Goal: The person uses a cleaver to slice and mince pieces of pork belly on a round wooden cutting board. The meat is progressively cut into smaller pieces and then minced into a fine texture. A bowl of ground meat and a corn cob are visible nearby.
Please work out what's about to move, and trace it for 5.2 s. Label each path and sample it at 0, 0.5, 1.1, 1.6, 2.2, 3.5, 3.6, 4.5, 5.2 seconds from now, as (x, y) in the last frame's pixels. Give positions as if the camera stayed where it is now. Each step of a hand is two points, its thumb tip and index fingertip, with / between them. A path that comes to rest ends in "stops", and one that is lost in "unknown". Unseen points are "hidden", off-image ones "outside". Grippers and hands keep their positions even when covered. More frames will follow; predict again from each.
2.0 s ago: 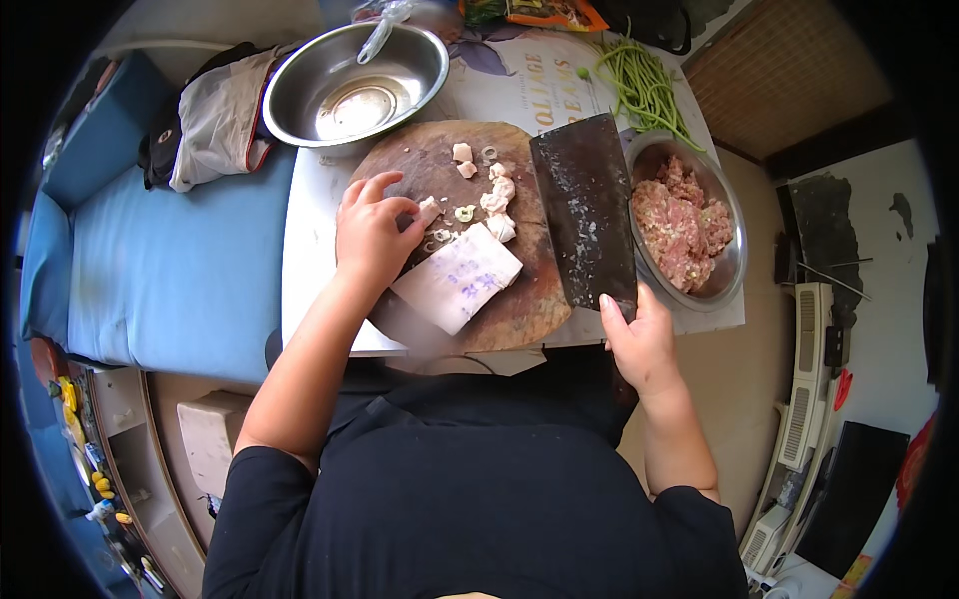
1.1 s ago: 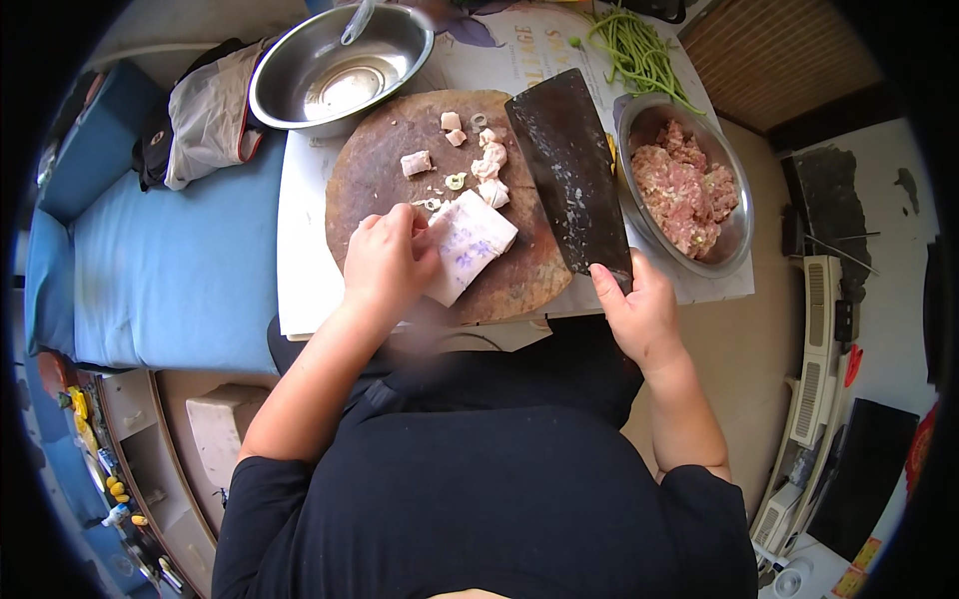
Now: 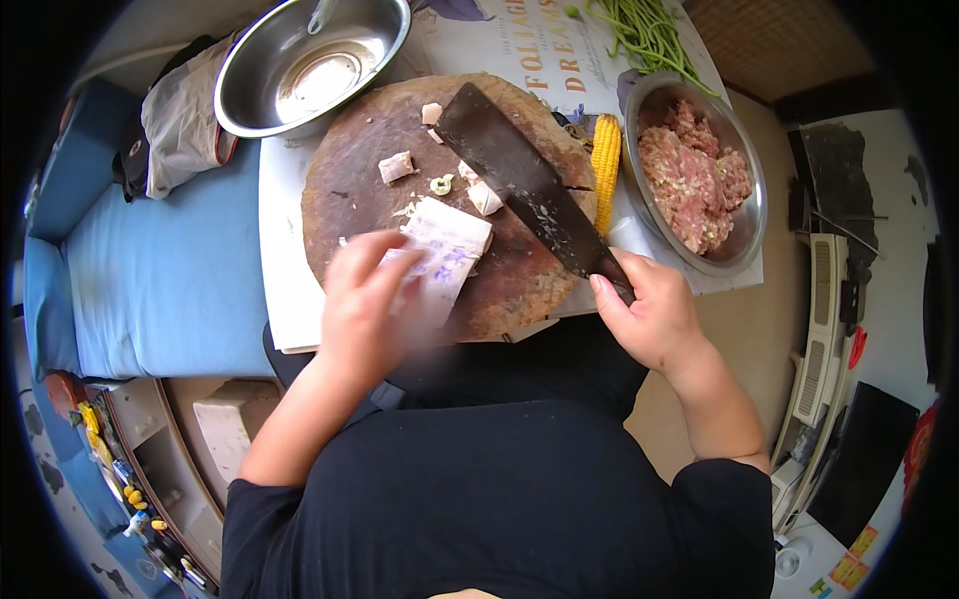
dark steel cleaver: (521, 180) (485, 235) (442, 225) (438, 223) (445, 214) (500, 213) (499, 212) (443, 225) (396, 203)
pork belly slab with purple stamp: (441, 258) (450, 244) (454, 242) (455, 241) (460, 239) (457, 240) (456, 243) (453, 241) (440, 233)
left hand: (407, 283)/(416, 249) (460, 286)/(471, 248) (467, 286)/(468, 257) (469, 288)/(468, 242) (467, 289)/(470, 250) (467, 280)/(461, 248) (465, 277)/(459, 248) (460, 271)/(456, 254) (452, 270)/(448, 248)
right hand: (595, 284)/(595, 256) (592, 309)/(585, 280) (571, 293)/(573, 273) (564, 274)/(572, 260) (567, 270)/(575, 258) (594, 282)/(598, 274) (603, 285)/(603, 274) (558, 289)/(571, 279) (516, 267)/(534, 259)

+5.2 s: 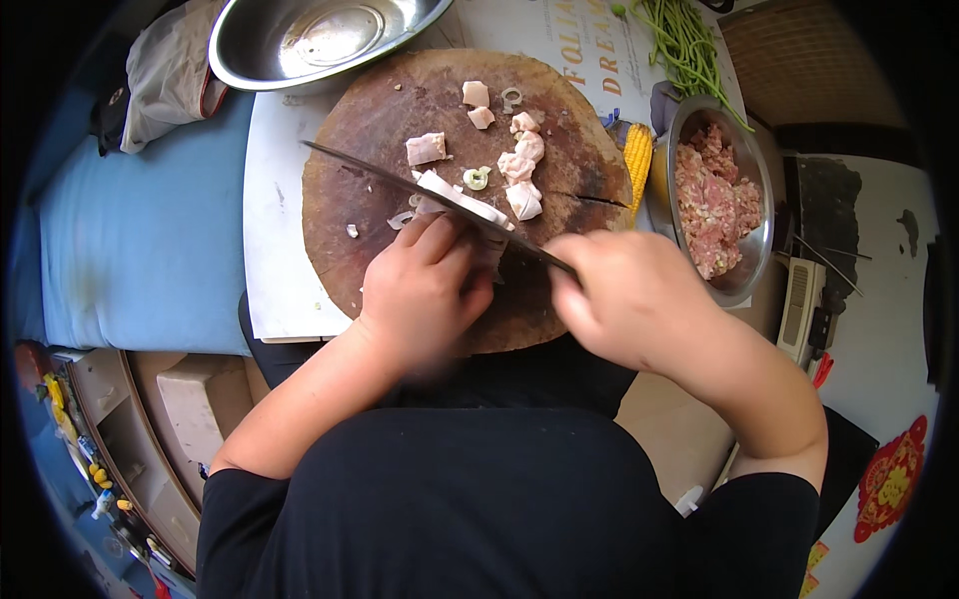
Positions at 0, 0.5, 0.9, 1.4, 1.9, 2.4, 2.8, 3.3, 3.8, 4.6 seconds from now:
dark steel cleaver: (427, 193) (454, 185) (526, 205) (420, 208) (384, 205) (383, 190) (426, 211) (411, 209) (530, 191) (401, 245)
pork belly slab with purple stamp: (462, 228) (470, 238) (468, 259) (471, 268) (469, 263) (459, 260) (463, 261) (461, 259) (455, 263) (455, 269)
left hand: (476, 275)/(475, 250) (487, 282)/(490, 264) (454, 275)/(464, 264) (456, 286)/(470, 263) (455, 287)/(469, 266) (457, 284)/(467, 270) (463, 290)/(473, 274) (460, 292)/(470, 278) (461, 297)/(475, 288) (454, 293)/(454, 279)
right hand: (560, 288)/(576, 280) (577, 281)/(586, 275) (623, 311)/(627, 305) (548, 302)/(554, 289) (527, 289)/(518, 266) (512, 273)/(526, 265) (557, 295)/(562, 281) (539, 290)/(552, 282) (631, 294)/(637, 290) (547, 325)/(555, 306)

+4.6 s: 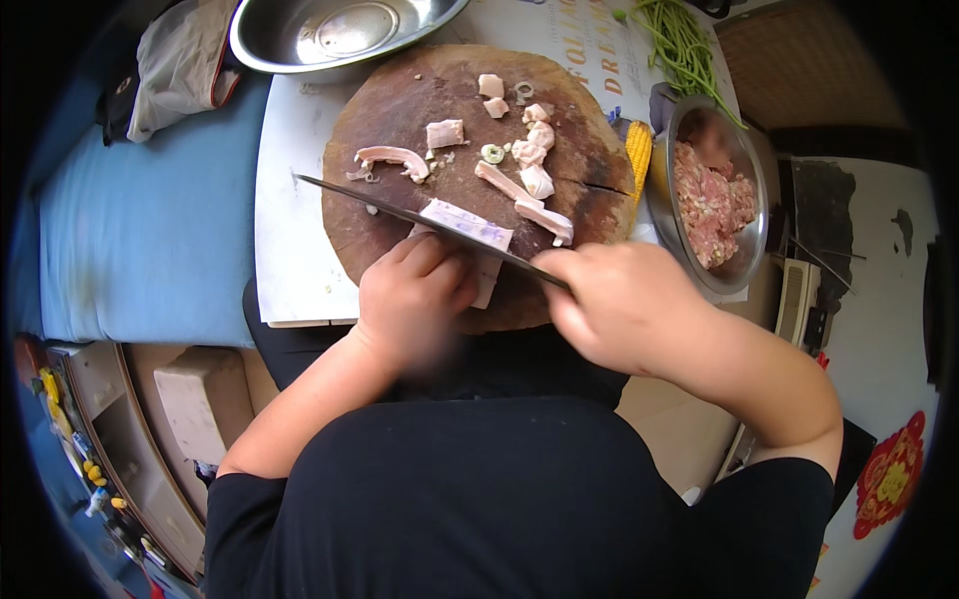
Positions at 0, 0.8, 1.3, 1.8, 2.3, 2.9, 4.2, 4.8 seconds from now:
dark steel cleaver: (420, 220) (386, 205) (400, 220) (407, 222) (458, 226) (456, 245) (357, 245) (361, 248)
pork belly slab with purple stamp: (468, 249) (461, 241) (461, 244) (454, 240) (466, 257) (457, 268) (436, 243) (444, 243)
left hand: (466, 272)/(467, 257) (462, 274)/(463, 261) (473, 277)/(468, 270) (465, 277)/(471, 270) (457, 280)/(466, 272) (445, 279)/(450, 275) (447, 285)/(450, 279) (446, 287)/(448, 279)
right hand: (560, 296)/(566, 280) (521, 270)/(529, 260) (536, 287)/(543, 273) (550, 289)/(550, 275) (579, 296)/(588, 287) (581, 321)/(583, 309) (506, 291)/(502, 269) (510, 293)/(494, 266)

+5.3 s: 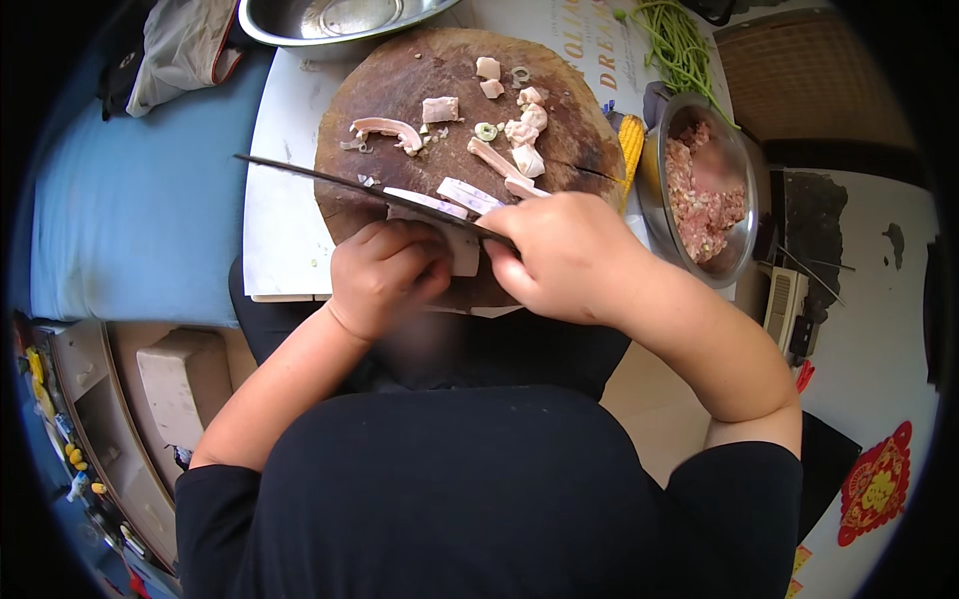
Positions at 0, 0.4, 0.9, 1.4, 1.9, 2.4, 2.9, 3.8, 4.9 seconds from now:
dark steel cleaver: (367, 192) (496, 191) (405, 186) (508, 173) (363, 215) (359, 215) (436, 248) (390, 216) (353, 235)
right hand: (508, 259)/(499, 240) (613, 269)/(616, 263) (529, 256)/(539, 251) (615, 280)/(619, 276) (502, 282)/(501, 264) (507, 277)/(497, 256) (579, 310)/(573, 288) (534, 282)/(537, 268) (510, 287)/(499, 267)

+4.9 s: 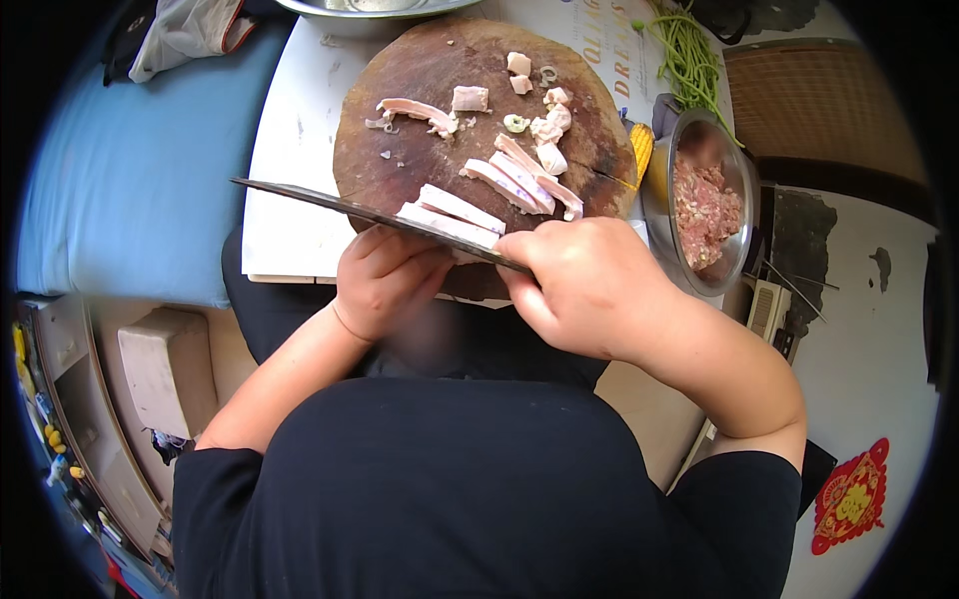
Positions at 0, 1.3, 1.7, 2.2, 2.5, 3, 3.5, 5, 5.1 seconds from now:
dark steel cleaver: (372, 216) (434, 221) (375, 196) (525, 216) (476, 223) (455, 240) (457, 223) (584, 165) (604, 157)
pork belly slab with purple stamp: (448, 232) (461, 241) (452, 234) (457, 236) (437, 238) (444, 244) (441, 242) (499, 197) (499, 197)
left hand: (438, 262)/(443, 255) (443, 258)/(449, 254) (440, 260)/(443, 258) (442, 261)/(445, 253) (405, 269)/(408, 262) (416, 261)/(426, 249) (421, 255)/(422, 252) (419, 251)/(422, 249) (419, 247)/(423, 243)
right hand: (530, 280)/(518, 260) (573, 291)/(564, 274) (512, 268)/(515, 251) (630, 302)/(637, 299) (599, 324)/(597, 310) (579, 320)/(574, 304) (570, 308)/(567, 294) (639, 272)/(637, 287) (649, 271)/(644, 283)

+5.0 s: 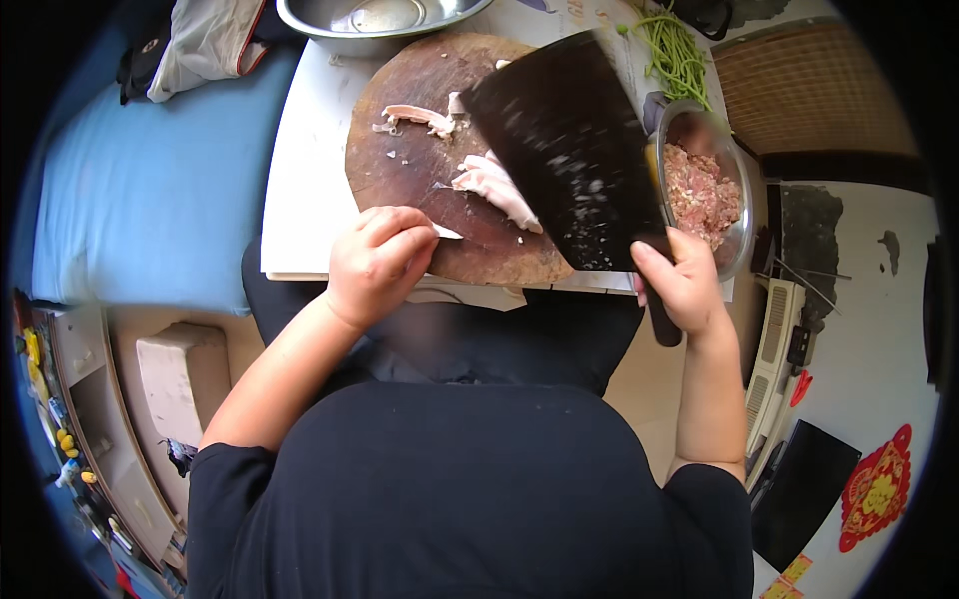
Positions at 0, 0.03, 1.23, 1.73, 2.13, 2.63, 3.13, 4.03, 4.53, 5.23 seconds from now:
dark steel cleaver: (572, 153) (589, 143) (676, 220) (662, 219) (630, 194) (624, 137) (651, 173) (571, 31) (540, 107) (555, 116)
pork belly slab with purple stamp: (494, 192) (494, 192) (494, 192) (517, 182) (507, 141) (506, 149) (510, 152) (503, 142) stops
left hand: (425, 240)/(428, 236) (425, 236)/(428, 231) (540, 145)/(534, 121) (496, 197)/(533, 144) (500, 147)/(491, 84) (511, 116)/(505, 107) (488, 143)/(473, 129) (414, 147)/(413, 121) (421, 146)/(413, 103) (422, 148)/(415, 103)
right hand: (634, 248)/(634, 265) (643, 246)/(640, 260) (670, 301)/(654, 306) (660, 302)/(646, 307) (645, 286)/(634, 296) (645, 225)/(640, 243) (658, 263)/(648, 272) (626, 147)/(623, 163) (613, 171)/(625, 187) (617, 183)/(626, 195)

